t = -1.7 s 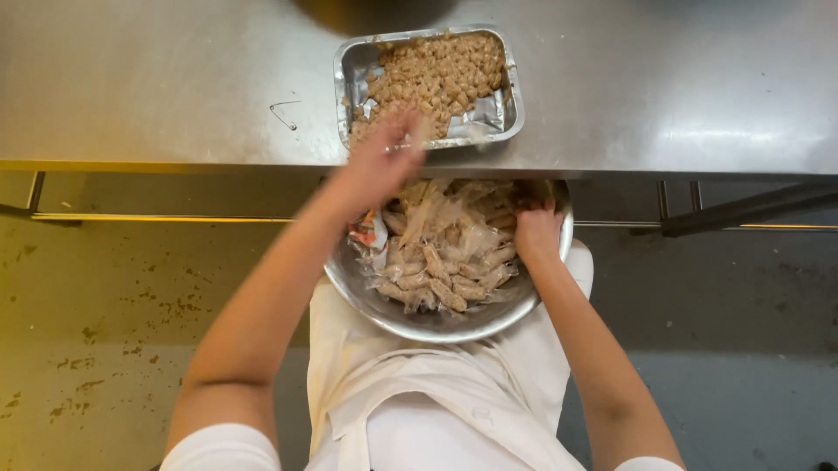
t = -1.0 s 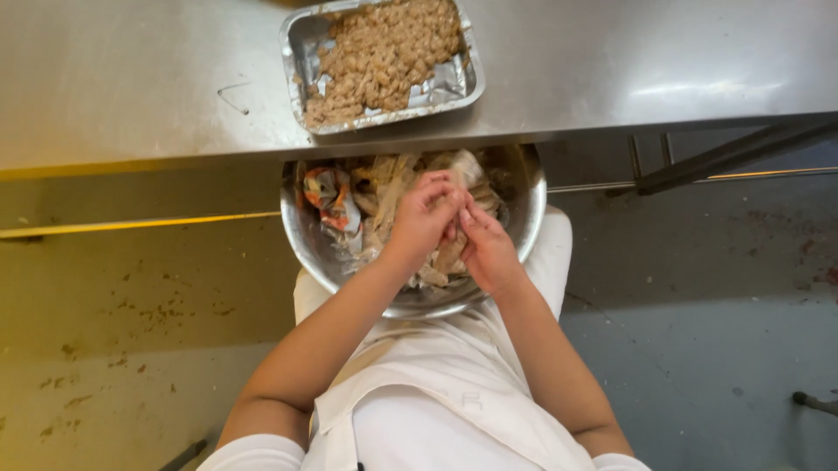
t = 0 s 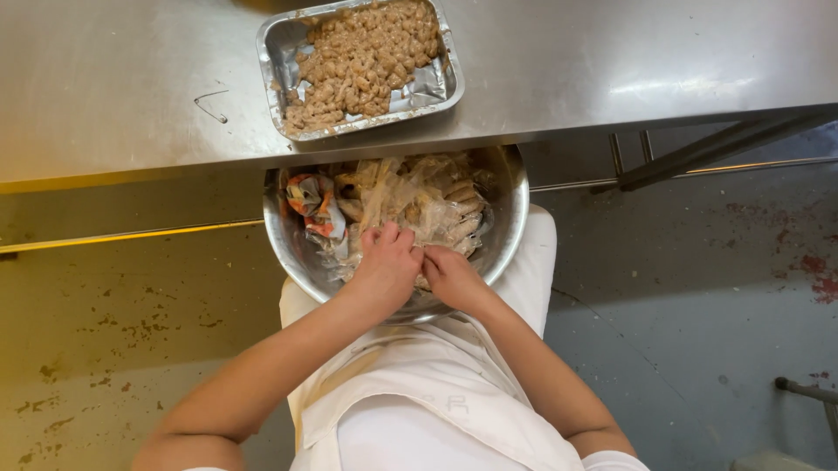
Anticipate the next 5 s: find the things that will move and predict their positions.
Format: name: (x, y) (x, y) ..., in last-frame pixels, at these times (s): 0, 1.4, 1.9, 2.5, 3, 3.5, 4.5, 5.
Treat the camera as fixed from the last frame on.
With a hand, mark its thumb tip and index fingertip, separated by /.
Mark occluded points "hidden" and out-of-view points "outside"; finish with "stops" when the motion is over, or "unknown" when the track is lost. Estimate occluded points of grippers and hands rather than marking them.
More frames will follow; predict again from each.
open safety pin: (209, 106) (209, 106) (213, 126) (214, 106) (215, 91) (207, 107) stops
small sausage in clear casing: (420, 268) (392, 271) (402, 251) (391, 243) (410, 256) (421, 274) (411, 287) (434, 272)
left hand: (414, 265)/(413, 257) (379, 237)/(392, 256) (218, 133)/(200, 100) (359, 223)/(379, 215) (206, 99)/(195, 86) (416, 277)/(420, 270) (403, 283)/(405, 281) (343, 230)/(339, 221)
right hand: (424, 259)/(420, 266) (401, 240)/(400, 245) (422, 231)/(419, 243) (411, 223)/(404, 225) (431, 243)/(421, 242) (422, 267)/(418, 264) (408, 286)/(402, 286) (434, 251)/(426, 250)

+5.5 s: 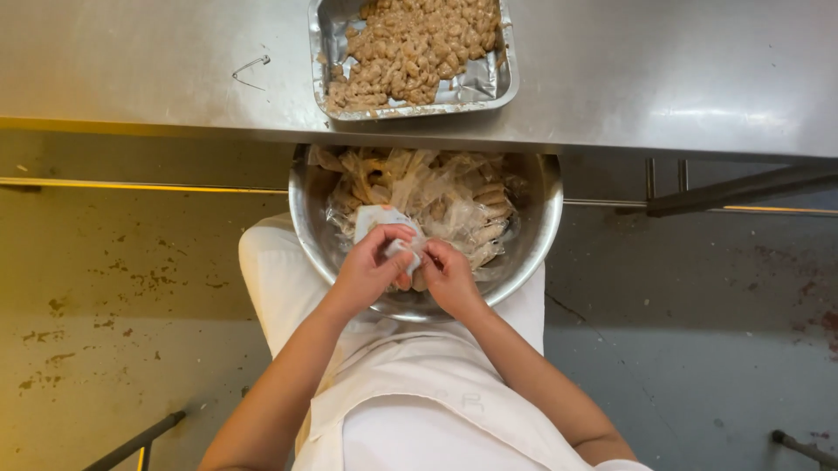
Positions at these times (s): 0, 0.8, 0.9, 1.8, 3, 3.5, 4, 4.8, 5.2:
white and orange cloth: (386, 229) (385, 204) stops
small sausage in clear casing: (419, 275) (440, 241) (434, 152) hidden hidden hidden hidden hidden hidden
small sausage in clear casing: hidden hidden hidden (464, 275) (582, 286) (482, 242) (444, 259) (435, 270) (439, 269)
left hand: (410, 254)/(407, 238) (428, 262)/(448, 237) (428, 167)/(439, 118) (453, 182)/(460, 197) (454, 126)/(456, 139) (475, 227)/(487, 230) (444, 228)/(446, 241) (433, 268)/(430, 260) (433, 226)/(435, 219)
right hand: (420, 253)/(415, 257) (498, 191)/(493, 180) (510, 187)/(529, 175) (472, 245)/(464, 251) (592, 269)/(576, 279) (475, 227)/(478, 232) (440, 253)/(438, 245) (437, 266)/(441, 254) (444, 247)/(434, 246)

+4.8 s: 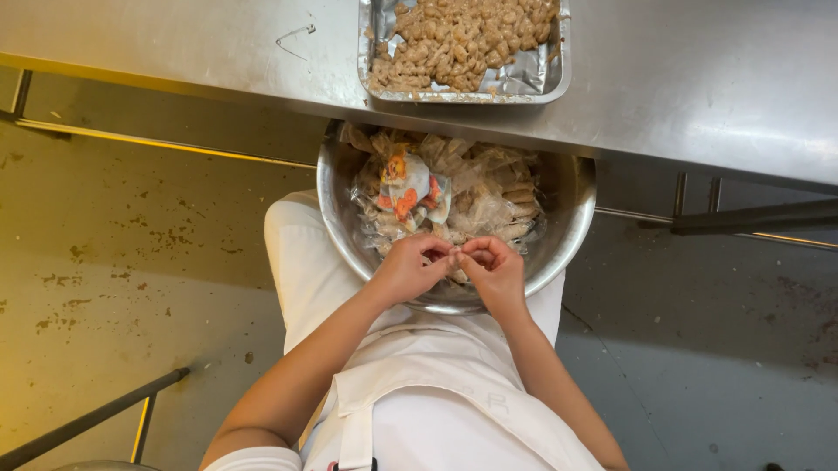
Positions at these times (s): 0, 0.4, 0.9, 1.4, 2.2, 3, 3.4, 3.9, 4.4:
white and orange cloth: (410, 187) (410, 187) (446, 224) (385, 194) stops
small sausage in clear casing: (456, 262) (460, 261) (450, 259) (436, 225) hidden hidden hidden hidden hidden
small sausage in clear casing: hidden hidden hidden hidden (498, 211) (474, 265) (460, 264) (567, 250) (450, 203)
left hand: (455, 260)/(452, 251) (459, 216)/(463, 210) (450, 230)/(455, 235) (442, 244)/(445, 204) (510, 170)/(519, 186) (440, 174)/(452, 163) (456, 258)/(453, 251) (423, 96)/(435, 37) (456, 220)/(460, 230)
right hand: (458, 258)/(464, 247) (467, 239)/(457, 237) (450, 244)/(445, 247) (477, 199)/(472, 177) (506, 193)/(494, 180) (476, 236)/(467, 246) (468, 253)/(460, 258) (566, 235)/(554, 246) (480, 190)/(475, 197)

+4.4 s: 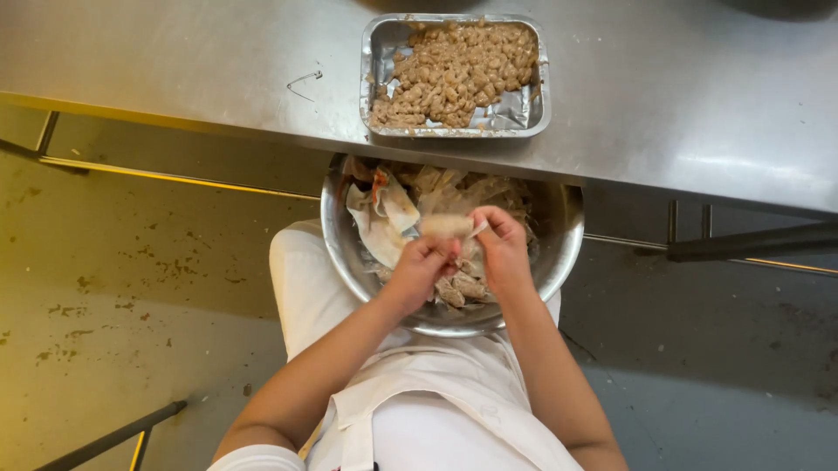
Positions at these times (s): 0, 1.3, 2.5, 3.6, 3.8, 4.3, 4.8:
white and orange cloth: (382, 213) (382, 213) (382, 213) (403, 231) (400, 225) (405, 231) (405, 231)
small sausage in clear casing: (446, 226) (459, 240) (437, 284) (433, 263) (433, 256) hidden hidden
left hand: (452, 242)/(457, 251) (325, 122)/(363, 98) (434, 277)/(435, 272) (396, 219)/(386, 196) (433, 268)/(437, 239) (467, 229)/(476, 205) (491, 212)/(487, 200)
right hand: (475, 214)/(469, 220) (475, 229)/(474, 232) (437, 278)/(438, 268) (439, 245)/(431, 243) (490, 210)/(497, 194) (472, 216)/(469, 219) (528, 223)/(518, 210)

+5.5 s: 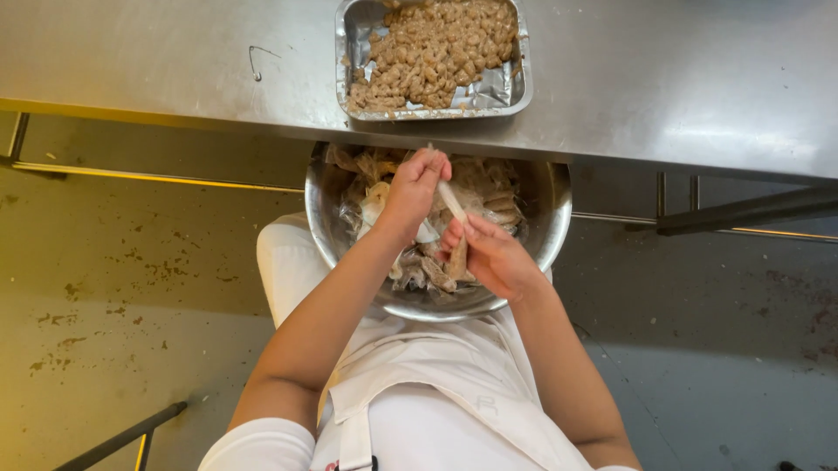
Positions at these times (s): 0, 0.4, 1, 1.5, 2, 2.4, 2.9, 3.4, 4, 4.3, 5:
white and orange cloth: (377, 209) (377, 209) (377, 209) (377, 209) (377, 209) (377, 209) (377, 209) (395, 208) (387, 235) (356, 230) (356, 230)
small sausage in clear casing: (457, 258) (462, 255) (515, 230) (455, 236) (434, 249) (439, 268) (435, 272) (440, 275) (413, 265) (424, 235) hidden
left hand: (440, 156)/(449, 178) (453, 233)/(465, 213) (430, 131)/(424, 128) (425, 233)/(417, 180) (438, 226)/(442, 222) (430, 261)/(430, 257) (427, 271)/(426, 264) (416, 216)/(416, 207) (389, 222)/(399, 229) (425, 253)/(428, 217) (453, 175)/(460, 184)
right hand: (464, 223)/(456, 235) (459, 231)/(448, 237) (521, 226)/(505, 237) (453, 230)/(451, 234) (431, 241)/(433, 236) (441, 258)/(434, 256) (432, 266)/(439, 257) (441, 253)/(434, 255) (413, 257)/(409, 264) (449, 203)/(444, 183) (464, 193)/(454, 180)

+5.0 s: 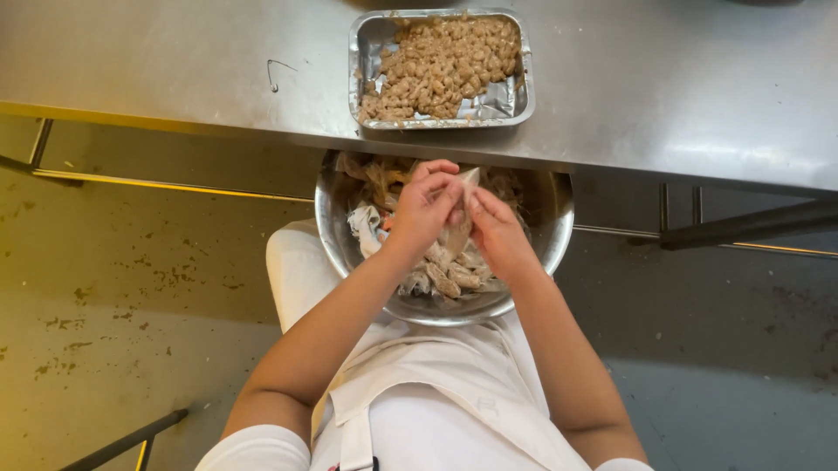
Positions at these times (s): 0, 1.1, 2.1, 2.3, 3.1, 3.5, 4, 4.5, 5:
white and orange cloth: (371, 230) (371, 230) (371, 230) (371, 230) (371, 230) (408, 245) (405, 232) (370, 219) (370, 219)
small sausage in clear casing: (457, 233) (505, 241) (449, 250) (447, 275) (449, 271) (442, 279) (422, 263) hidden hidden
left hand: (458, 183)/(465, 192) (438, 172)/(432, 166) (448, 229)/(450, 228) (441, 257)/(442, 249) (436, 261)/(436, 262) (418, 252)/(418, 239) (398, 219)/(392, 222) (410, 96)/(410, 43) (468, 215)/(476, 217)
right hand: (469, 201)/(458, 189) (499, 237)/(494, 246) (446, 250)/(445, 238) (449, 255)/(445, 253) (442, 266)/(435, 262) (444, 256)/(439, 254) (426, 250)/(418, 253) (477, 224)/(477, 224) (493, 210)/(480, 201)

